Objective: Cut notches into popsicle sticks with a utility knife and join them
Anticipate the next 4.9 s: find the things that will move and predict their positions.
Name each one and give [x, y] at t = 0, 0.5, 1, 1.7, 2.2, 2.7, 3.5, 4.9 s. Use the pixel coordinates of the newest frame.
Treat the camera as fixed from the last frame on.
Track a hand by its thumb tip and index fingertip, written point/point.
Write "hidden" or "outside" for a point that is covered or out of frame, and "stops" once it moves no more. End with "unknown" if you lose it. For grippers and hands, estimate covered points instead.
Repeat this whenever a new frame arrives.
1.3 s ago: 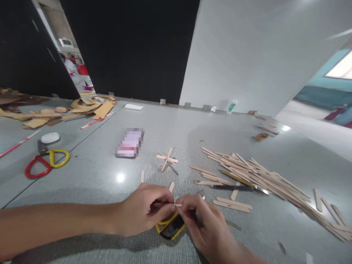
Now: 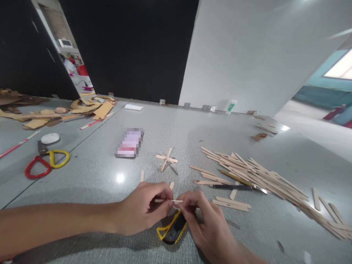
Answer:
wooden popsicle stick: [171, 201] [170, 202] [170, 203] [168, 205] [168, 207] [168, 208] [168, 206] [175, 194]
left hand: [172, 204]/[167, 208] [170, 209]/[169, 209] [169, 207]/[166, 208] [168, 213]/[163, 211] [168, 216]/[163, 211] [170, 216]/[163, 212] [169, 216]/[165, 211] [170, 200]/[165, 203]
right hand: [184, 205]/[181, 209] [185, 205]/[181, 209] [184, 206]/[182, 211] [185, 208]/[182, 216] [184, 209]/[181, 217] [182, 210]/[181, 221] [184, 208]/[181, 217] [199, 196]/[192, 194]

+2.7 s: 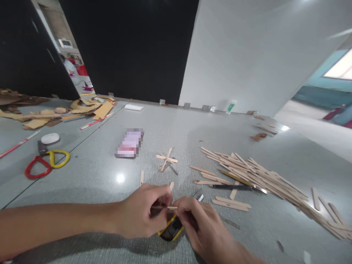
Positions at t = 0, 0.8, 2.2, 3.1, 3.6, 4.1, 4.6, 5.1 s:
yellow and black utility knife: [175, 225] [175, 225] [175, 225] [193, 233] [217, 222] [207, 232] [213, 229] [210, 232]
wooden popsicle stick: [168, 208] [168, 206] [175, 194] [171, 182] [177, 192] [175, 198] [177, 193] [176, 195]
left hand: [170, 216]/[163, 212] [169, 216]/[165, 211] [170, 200]/[165, 203] [168, 180]/[161, 193] [172, 189]/[168, 198] [176, 199]/[169, 204] [175, 192]/[168, 200] [174, 194]/[168, 202]
right hand: [182, 210]/[181, 221] [184, 208]/[181, 217] [199, 196]/[192, 194] [209, 202]/[193, 206] [193, 186]/[189, 187] [181, 202]/[189, 218] [187, 191]/[190, 210] [184, 200]/[189, 215]

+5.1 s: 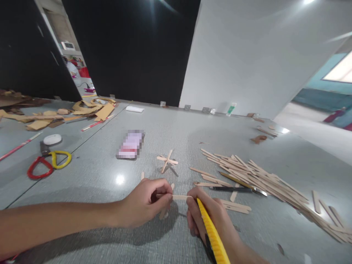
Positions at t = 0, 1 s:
right hand: [184, 202]/[190, 216] [186, 215]/[187, 221]

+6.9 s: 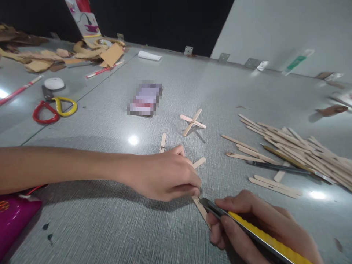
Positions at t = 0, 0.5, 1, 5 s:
yellow and black utility knife: hidden hidden [269, 239] [337, 254]
wooden popsicle stick: [199, 205] [199, 206] [200, 211] [213, 187]
left hand: [198, 193]/[178, 194] [198, 193]/[178, 194] [197, 193]/[179, 197] [211, 189]/[196, 199]

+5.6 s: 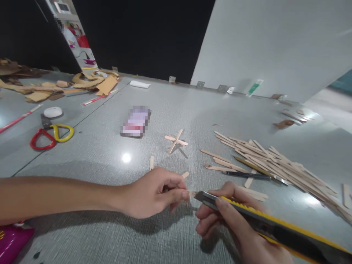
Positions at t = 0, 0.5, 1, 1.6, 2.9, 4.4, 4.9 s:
yellow and black utility knife: [272, 228] hidden hidden [260, 230] [243, 229] [230, 233] [224, 235]
wooden popsicle stick: [194, 194] [194, 194] [195, 195] [191, 194] [197, 191] [191, 199] [185, 201]
left hand: [191, 195]/[181, 206] [192, 196]/[181, 206] [190, 196]/[179, 209] [189, 194]/[178, 208] [194, 197]/[184, 202] [182, 201]/[180, 205] [174, 204]/[180, 209]

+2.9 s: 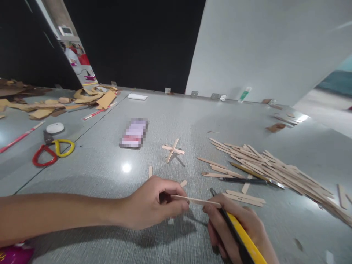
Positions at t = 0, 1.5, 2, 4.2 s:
yellow and black utility knife: [241, 236] [230, 242] [225, 244] [277, 237]
wooden popsicle stick: [194, 199] [189, 208] [183, 210] [193, 231]
left hand: [191, 206]/[182, 212] [180, 211]/[179, 215] [172, 214]/[179, 219] [184, 232]/[189, 227]
right hand: [201, 201]/[207, 228] [195, 212]/[207, 243] [192, 215]/[205, 245] [271, 177]/[256, 180]

